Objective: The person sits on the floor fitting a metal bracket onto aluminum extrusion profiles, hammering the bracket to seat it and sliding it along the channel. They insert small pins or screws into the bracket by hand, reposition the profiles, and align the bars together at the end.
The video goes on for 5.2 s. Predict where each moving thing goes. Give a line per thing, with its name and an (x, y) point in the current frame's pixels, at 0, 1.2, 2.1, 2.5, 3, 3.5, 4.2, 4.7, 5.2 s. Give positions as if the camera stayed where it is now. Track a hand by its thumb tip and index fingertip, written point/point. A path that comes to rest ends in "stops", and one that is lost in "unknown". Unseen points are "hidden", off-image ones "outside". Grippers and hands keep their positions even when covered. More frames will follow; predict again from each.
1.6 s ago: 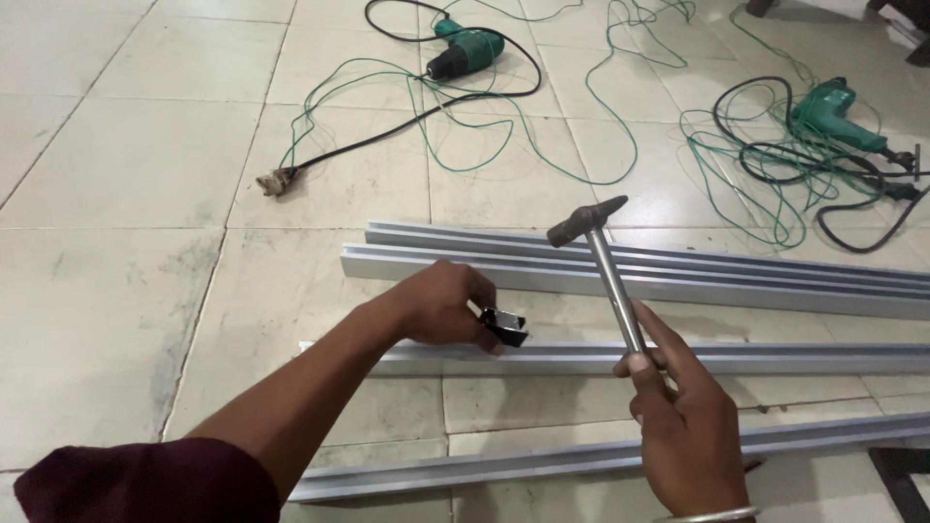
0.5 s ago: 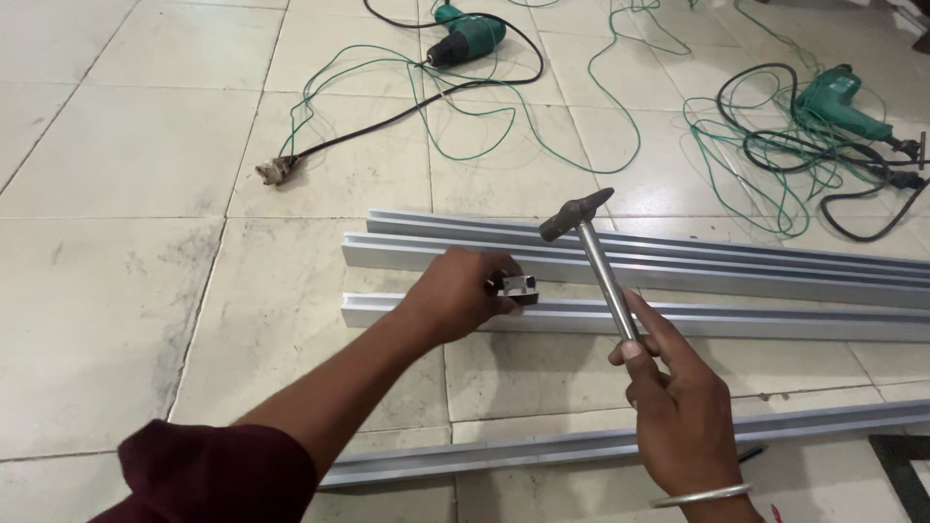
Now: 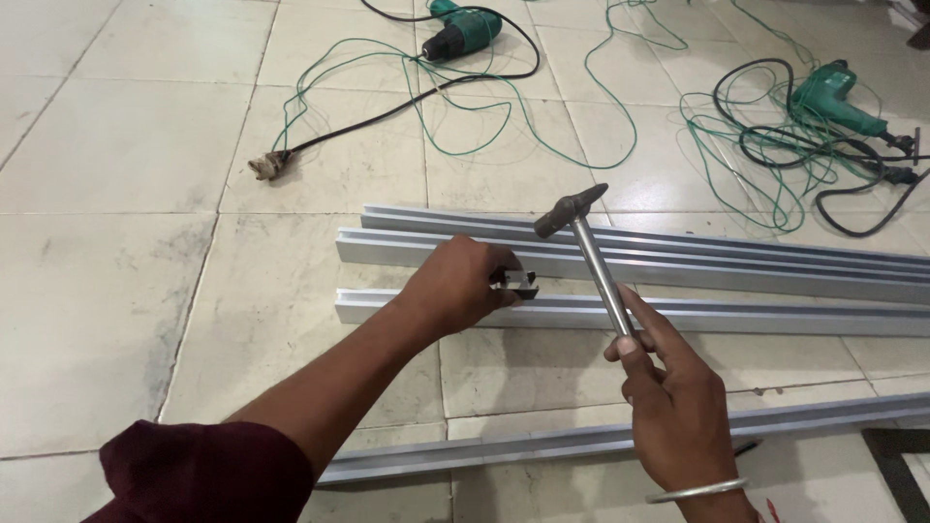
steel hammer: (602, 282) (608, 289) (600, 292) (599, 290) (596, 291) (596, 291) (595, 292) (602, 312) (591, 313)
black metal bracket: (514, 283) (529, 295) stops
left hand: (513, 302)/(514, 278) (529, 313)/(530, 290) (523, 323)/(514, 294) (520, 324)/(513, 289) (524, 320)/(514, 291) (523, 320)/(514, 290) (525, 319)/(513, 290) (527, 318)/(517, 290) (529, 315)/(522, 288)
right hand: (613, 335)/(624, 289) (618, 340)/(628, 290) (615, 347)/(623, 295) (616, 346)/(622, 298) (613, 345)/(619, 296) (613, 346)/(619, 297) (614, 347)/(616, 295) (640, 374)/(631, 326) (628, 371)/(610, 314)

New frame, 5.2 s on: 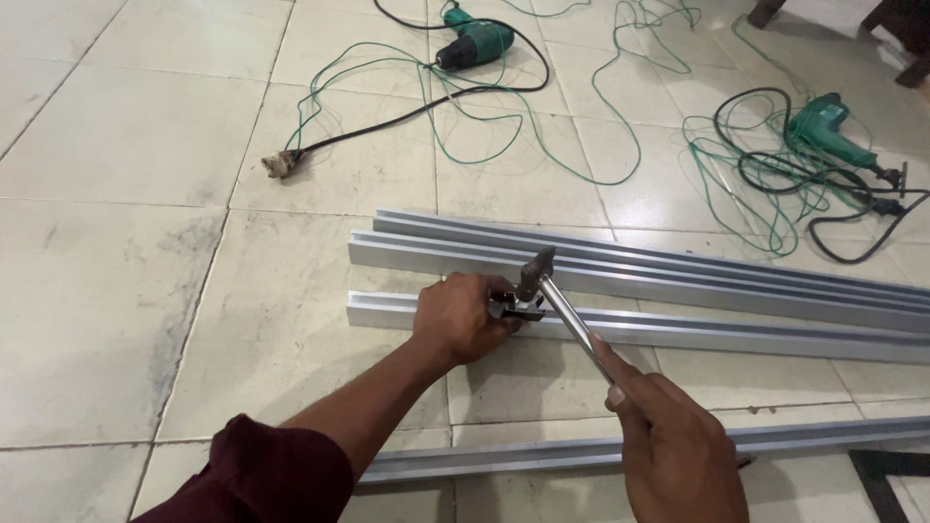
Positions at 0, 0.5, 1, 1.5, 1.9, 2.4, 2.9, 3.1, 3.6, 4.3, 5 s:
steel hammer: (578, 328) (590, 312) (630, 308) (696, 303) (668, 292) (672, 288) (670, 289) (665, 290) (658, 291) (638, 312) (610, 361)
black metal bracket: (519, 305) (523, 302) (523, 301) (573, 260) (593, 331) (603, 328) (600, 330) (597, 330) (584, 332) (550, 349) (434, 304)
long aluminum profile: (618, 452) (618, 452) (618, 452) (618, 452) (618, 452) (618, 452) (618, 452) (618, 452) (618, 452) (673, 367) (642, 358)
left hand: (517, 327)/(512, 299) (520, 325)/(512, 300) (521, 324)/(510, 295) (569, 291)/(572, 264) (574, 360)/(577, 333) (459, 327)/(475, 305) (457, 330)/(475, 309) (454, 335)/(472, 313) (510, 340)/(505, 303) (510, 365)/(520, 313) (443, 282)/(458, 289)
right hand: (612, 388)/(597, 330) (631, 384)/(613, 322) (650, 379)/(657, 330) (623, 365)/(650, 353) (595, 358)/(632, 343) (604, 352)/(640, 343) (599, 354)/(637, 346) (596, 356)/(634, 348) (587, 355)/(621, 343) (555, 376)/(590, 360) (641, 392)/(646, 407)

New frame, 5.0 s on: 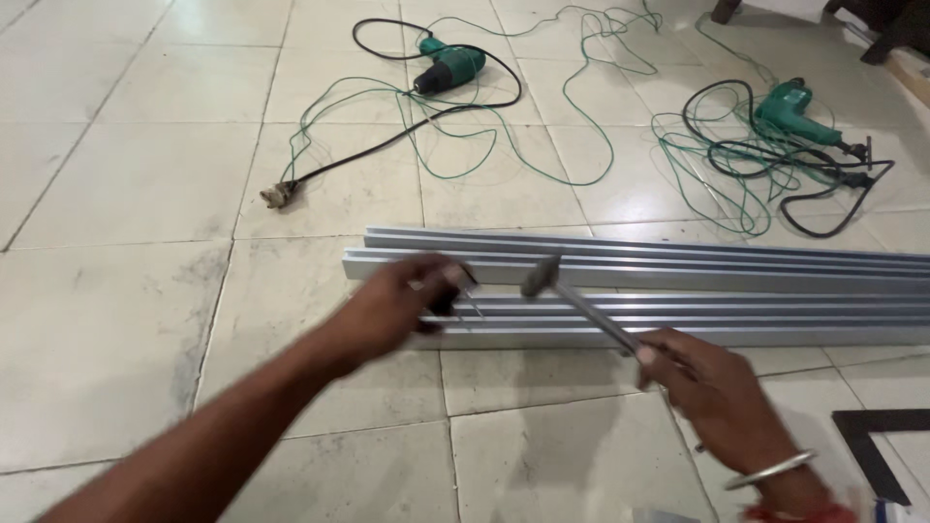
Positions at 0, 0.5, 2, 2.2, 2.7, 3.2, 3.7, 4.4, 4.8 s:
steel hammer: (603, 323) (686, 421) hidden hidden (746, 444) stops
black metal bracket: (448, 291) (453, 285) (494, 324) (493, 325) (500, 327) (525, 347) (527, 355) (534, 348) (541, 354)
silver metal bracket: hidden (669, 519) (564, 374) (562, 364) (500, 414) stops
left hand: (454, 269)/(467, 277) (455, 263)/(462, 276) (504, 301)/(501, 312) (503, 302)/(500, 313) (503, 303)/(507, 315) (518, 319)/(528, 343) (534, 340)/(529, 343) (553, 350)/(542, 344) (520, 320)/(548, 347)
right hand: (637, 353)/(645, 368) (730, 442)/(730, 425) (580, 359)/(562, 358) (561, 376)/(561, 352) (580, 341)/(570, 321) (547, 353)/(552, 343) (554, 351)/(552, 337) (563, 354)/(556, 353) (535, 389)/(554, 305)

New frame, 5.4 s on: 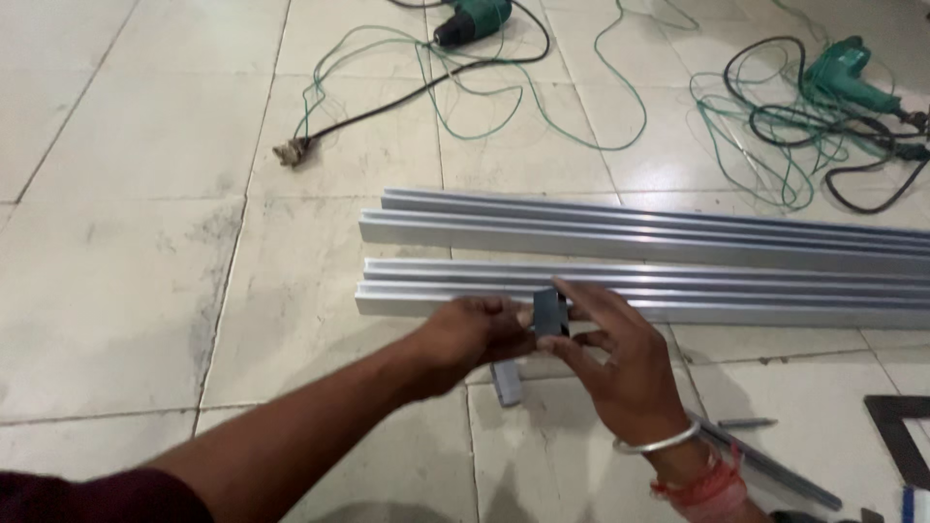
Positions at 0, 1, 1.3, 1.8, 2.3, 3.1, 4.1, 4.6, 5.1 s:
black metal bracket: (549, 314) (591, 294) (760, 325) hidden hidden hidden hidden hidden hidden
silver metal bracket: (506, 382) (506, 382) (506, 382) (506, 382) (506, 382) (495, 375) (515, 316) (521, 306) (521, 304)
thin metal screw: hidden (529, 282) (527, 283) (529, 336) (524, 344) (516, 355) (535, 316) (536, 307) hidden
thin metal screw: hidden (520, 301) (524, 298) (516, 345) hidden hidden hidden hidden hidden
left hand: (523, 317)/(536, 323) (506, 287)/(513, 294) (502, 287)/(508, 291) (506, 330)/(509, 328) (498, 333)/(498, 327) (488, 385)/(488, 352) (512, 334)/(509, 306) (517, 322)/(506, 297) (510, 316)/(515, 292)
right hand: (541, 345)/(555, 276) (582, 323)/(600, 269) (738, 352)/(757, 302) (615, 338)/(612, 312) (532, 360)/(527, 322) (519, 369)/(507, 350) (548, 316)/(544, 299) (554, 312)/(548, 295) (548, 323)/(557, 253)

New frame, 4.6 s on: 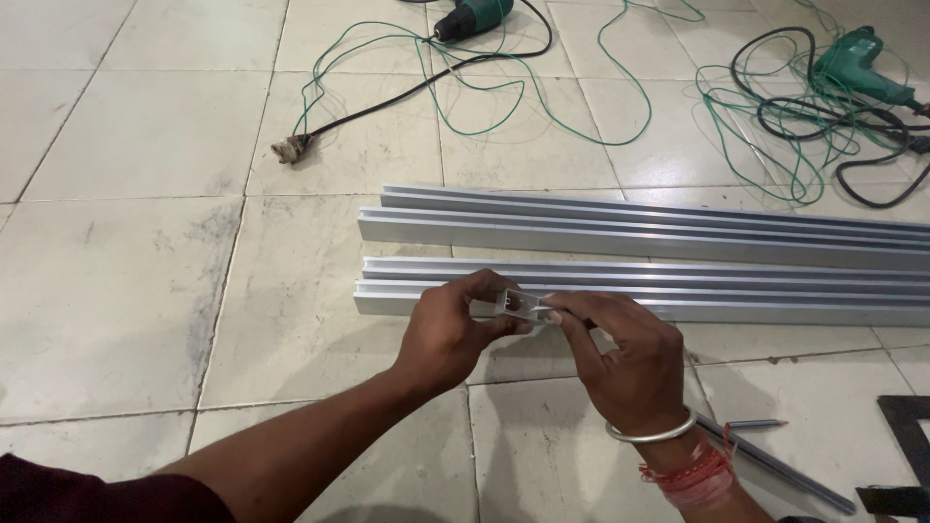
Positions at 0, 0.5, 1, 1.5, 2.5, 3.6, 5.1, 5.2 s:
silver metal bracket: (526, 307) (525, 304) (532, 310) (534, 296) (536, 294) (537, 290) (447, 139) (447, 139)
thin metal screw: hidden hidden hidden (470, 287) (515, 268) (516, 283) hidden hidden
left hand: (521, 323)/(510, 297) (515, 317)/(519, 292) (492, 324)/(484, 297) (481, 271)/(486, 267) (529, 257)/(526, 257) (520, 283)/(525, 274) (410, 166)/(405, 143) (431, 162)/(422, 137)
right hand: (559, 312)/(553, 295) (553, 324)/(562, 253) (548, 334)/(549, 283) (548, 317)/(548, 281) (547, 317)/(545, 284) (556, 311)/(555, 276) (544, 329)/(543, 309) (539, 324)/(537, 304)

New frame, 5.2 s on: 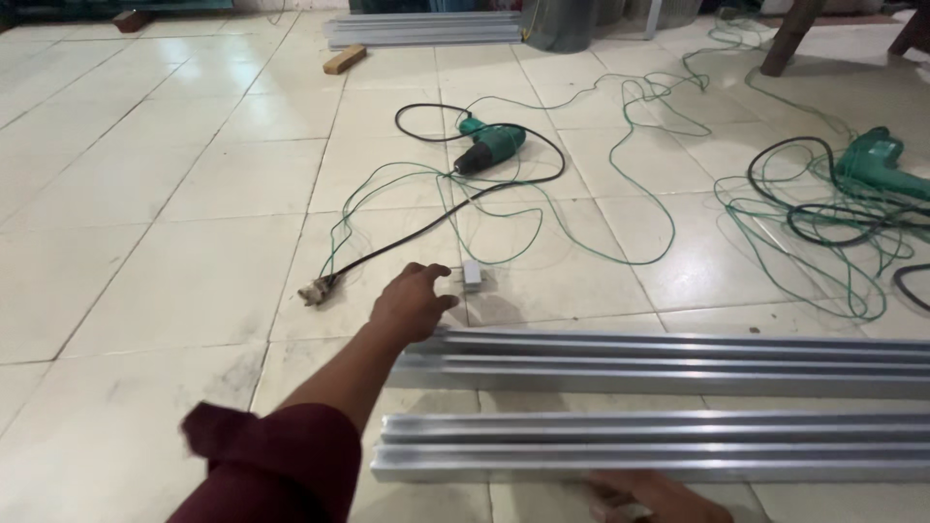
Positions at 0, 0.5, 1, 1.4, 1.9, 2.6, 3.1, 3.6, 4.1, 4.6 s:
silver metal bracket: (471, 273) (473, 328) (476, 431) (545, 507) (565, 504) outside outside outside outside (527, 498)
long aluminum profile: (652, 462) (652, 462) (652, 462) (652, 462) (709, 462) (771, 512) outside outside (795, 518) (766, 499)
left hand: (454, 299)/(444, 272) (469, 277)/(468, 258) (508, 477)/(451, 392) outside/(482, 450) (410, 486)/(388, 416) outside/(452, 486) outside/(506, 511) outside outside/(515, 513) outside/(521, 478)
right hand: (592, 490)/(585, 459) (586, 510)/(579, 480) (561, 503)/(564, 451) (548, 522)/(553, 476) outside/(572, 470) outside/(549, 494) outside/(536, 512) outside/(578, 491) outside outside

